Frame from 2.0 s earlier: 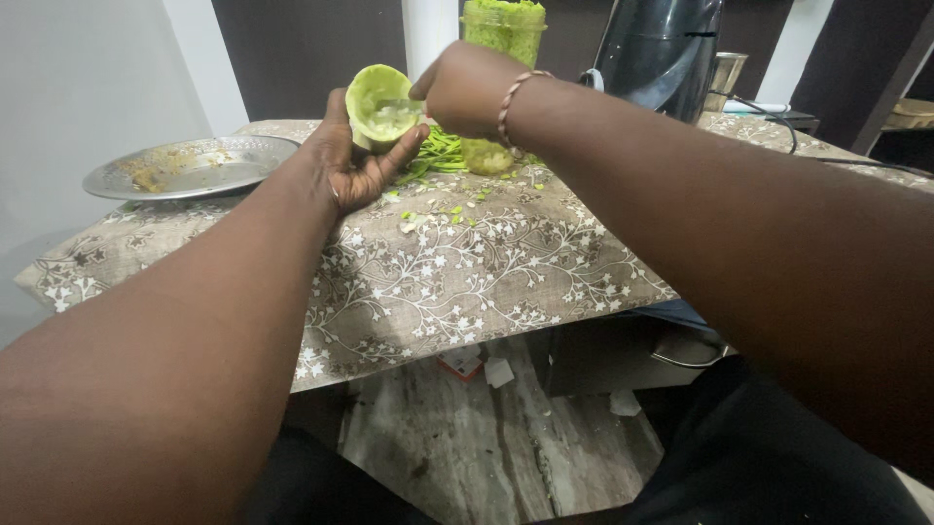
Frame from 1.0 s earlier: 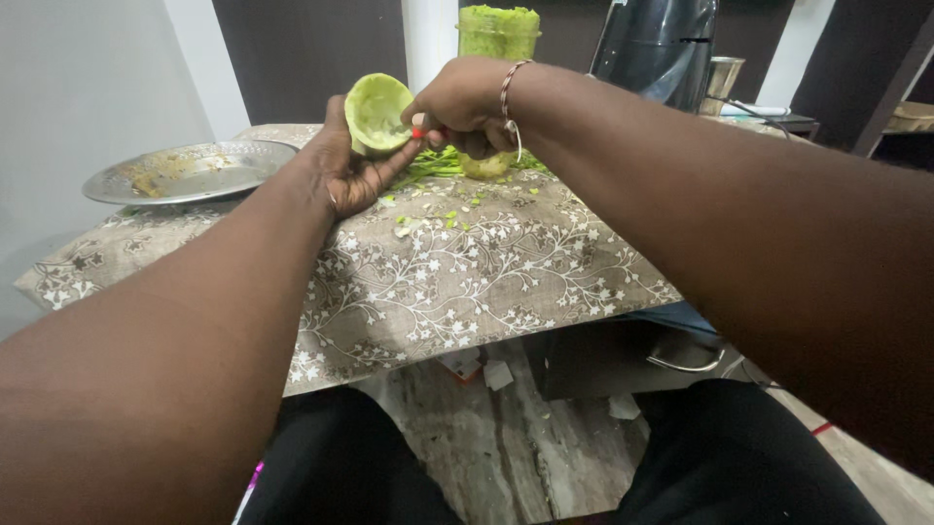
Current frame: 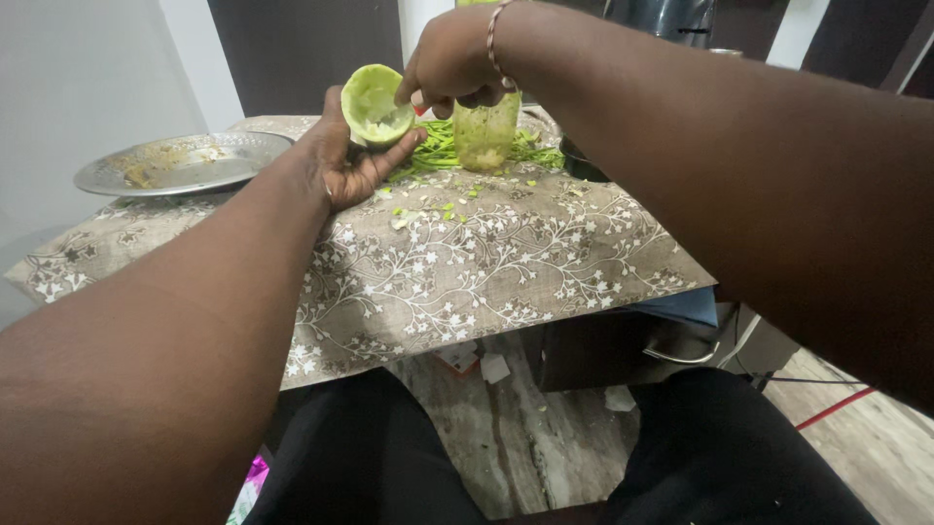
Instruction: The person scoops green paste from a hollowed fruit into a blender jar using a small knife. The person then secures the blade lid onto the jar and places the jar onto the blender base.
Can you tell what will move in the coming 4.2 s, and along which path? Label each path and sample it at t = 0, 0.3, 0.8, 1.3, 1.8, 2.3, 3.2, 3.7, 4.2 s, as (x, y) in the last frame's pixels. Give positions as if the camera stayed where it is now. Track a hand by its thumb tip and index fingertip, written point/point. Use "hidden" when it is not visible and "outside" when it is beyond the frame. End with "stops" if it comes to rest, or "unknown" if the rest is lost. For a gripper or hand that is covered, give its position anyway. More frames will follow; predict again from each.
red-handled knife: (417, 108) (414, 105) (421, 117) (408, 108) (418, 80) (394, 103) (415, 102) (407, 103) (415, 107)
left hand: (345, 80)/(404, 122) (343, 80)/(401, 119) (329, 81)/(405, 122) (332, 84)/(403, 119) (329, 80)/(398, 112) (328, 84)/(388, 112) (333, 79)/(391, 108) (327, 70)/(394, 106) (333, 71)/(400, 107)
right hand: (442, 101)/(404, 100) (408, 92)/(437, 107) (435, 107)/(415, 105) (420, 100)/(421, 113) (386, 78)/(396, 66) (363, 92)/(369, 93) (392, 123)/(392, 105) (388, 125)/(383, 106) (396, 127)/(389, 111)

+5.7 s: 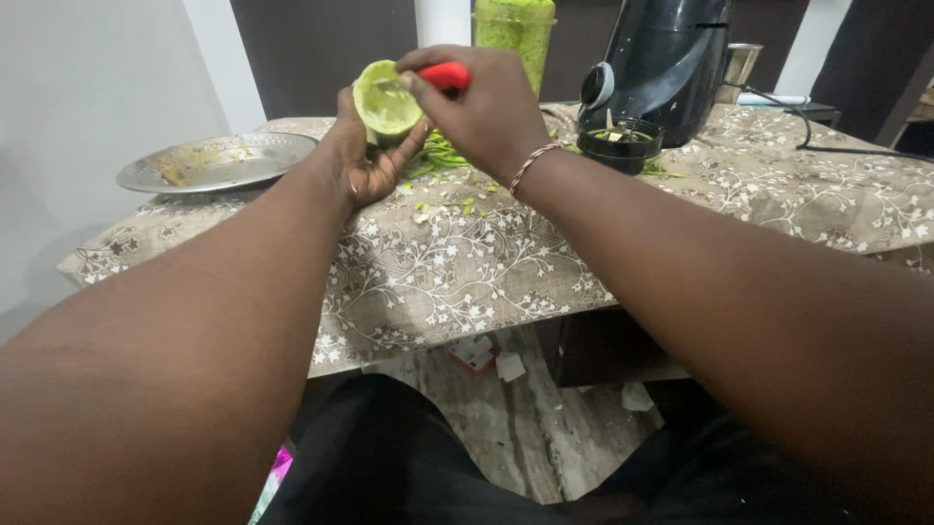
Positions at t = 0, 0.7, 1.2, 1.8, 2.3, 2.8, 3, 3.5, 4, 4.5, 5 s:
hollowed green gourd: (387, 102) (400, 108) (384, 97) (383, 104) (385, 102) (388, 105) (390, 104) (392, 104) (405, 110) (390, 99) (388, 103)
red-handled knife: (433, 77) (448, 93) (434, 56) (431, 63) (433, 101) (436, 76) (431, 116) (442, 104) (459, 97) (447, 54) (440, 73)
left hand: (350, 78)/(415, 107) (368, 80)/(423, 111) (346, 78)/(415, 114) (349, 76)/(413, 107) (350, 82)/(415, 114) (349, 85)/(416, 118) (361, 76)/(423, 114) (356, 77)/(421, 117) (374, 77)/(424, 110) (352, 78)/(414, 107) (354, 77)/(414, 107)
right hand: (412, 85)/(411, 70) (438, 78)/(435, 90) (399, 69)/(396, 59) (406, 101)/(396, 83) (409, 114)/(401, 104) (406, 90)/(403, 82) (408, 135)/(395, 122) (418, 112)/(408, 95) (450, 85)/(447, 94) (434, 49)/(431, 42) (417, 106)/(405, 91)

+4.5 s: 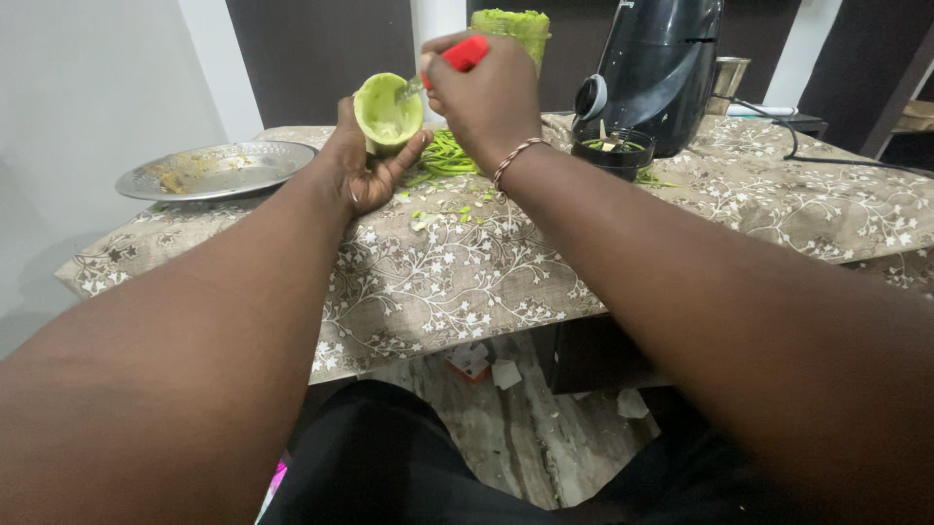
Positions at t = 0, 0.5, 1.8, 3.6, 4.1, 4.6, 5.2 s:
hollowed green gourd: (388, 111) (387, 114) (397, 114) outside outside stops
red-handled knife: (445, 69) (438, 87) (421, 48) hidden outside outside outside
left hand: (351, 90)/(412, 118) (354, 89)/(412, 119) (364, 85)/(418, 127) outside outside outside outside
right hand: (432, 64)/(429, 57) (415, 119)/(404, 104) (404, 58)/(401, 59) unknown

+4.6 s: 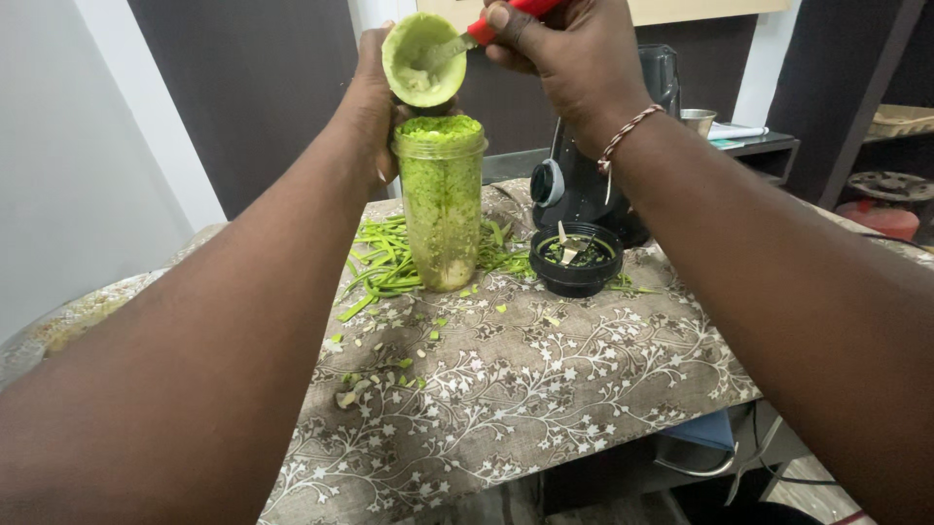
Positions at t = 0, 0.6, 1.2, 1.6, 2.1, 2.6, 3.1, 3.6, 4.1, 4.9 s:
red-handled knife: (486, 29) (531, 32) (542, 34) (537, 61) (501, 77) (502, 62) (498, 66) (509, 51) (507, 67) (487, 27)
left hand: (382, 20)/(444, 67) (388, 19)/(444, 54) (378, 23)/(441, 62) (372, 27)/(432, 60) (378, 36)/(438, 69) (386, 34)/(436, 72) (386, 35)/(428, 79) (380, 36)/(432, 71) (362, 40)/(437, 83) (364, 24)/(427, 72)
right hand: (498, 13)/(497, 4) (519, 31)/(515, 22) (545, 27)/(540, 14) (544, 48)/(535, 39) (481, 80)/(479, 59) (475, 73)/(471, 48) (472, 76)/(468, 51) (485, 59)/(482, 38) (492, 69)/(492, 50) (466, 24)/(468, 13)

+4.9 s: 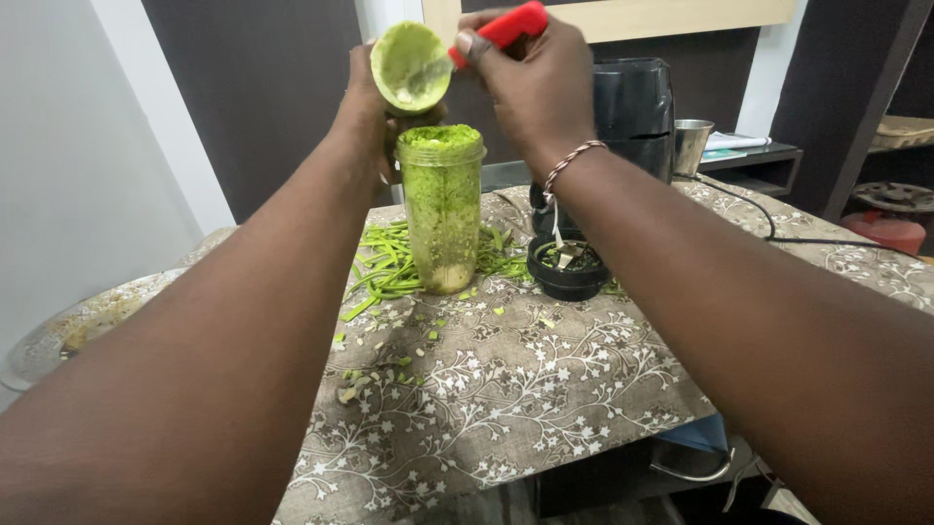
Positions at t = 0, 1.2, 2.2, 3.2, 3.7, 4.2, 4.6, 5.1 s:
hollowed green gourd: (410, 67) (411, 65) (422, 70) (409, 58) (415, 67) (427, 78) (423, 66) (418, 74)
red-handled knife: (482, 41) (486, 60) (508, 78) (472, 76) (493, 103) (517, 73) (511, 83) (523, 93)
left hand: (367, 38)/(426, 83) (371, 35)/(428, 83) (383, 36)/(424, 71) (365, 41)/(435, 74) (374, 40)/(427, 80) (381, 37)/(434, 75) (373, 25)/(439, 65) (380, 34)/(431, 71)
right hand: (461, 38)/(464, 28) (475, 44)/(475, 45) (494, 76)/(492, 63) (443, 69)/(444, 58) (464, 110)/(452, 85) (504, 63)/(498, 53) (514, 66)/(509, 62) (530, 72)/(518, 67)

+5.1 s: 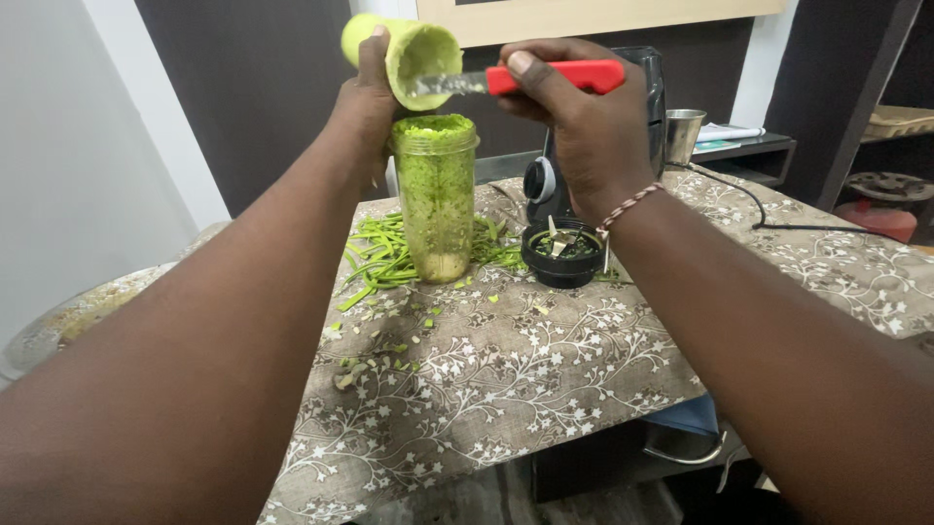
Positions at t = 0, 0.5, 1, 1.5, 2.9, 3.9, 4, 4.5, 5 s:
hollowed green gourd: (410, 61) (287, 111) (289, 215) (299, 236) (320, 256) stops
red-handled knife: (514, 80) (472, 120) (363, 291) (360, 335) stops
clear blender jar with green paste: (436, 198) (436, 198) (436, 198) (436, 198) (436, 198) (439, 203) (439, 203) (502, 208) (495, 268)
left hand: (375, 27)/(426, 65) (228, 102)/(324, 124) (268, 179)/(313, 221) (288, 200)/(323, 245) outside (473, 131)/(409, 109) (476, 137)/(413, 115) (531, 243)/(446, 115) (520, 284)/(478, 198)
right hand: (523, 62)/(511, 58) (460, 114)/(457, 98) (364, 297)/(344, 284) (386, 291)/(355, 285) (361, 69)/(354, 65) (523, 94)/(514, 94) (532, 121)/(533, 114) (541, 274)/(597, 187) (538, 267)/(601, 180)

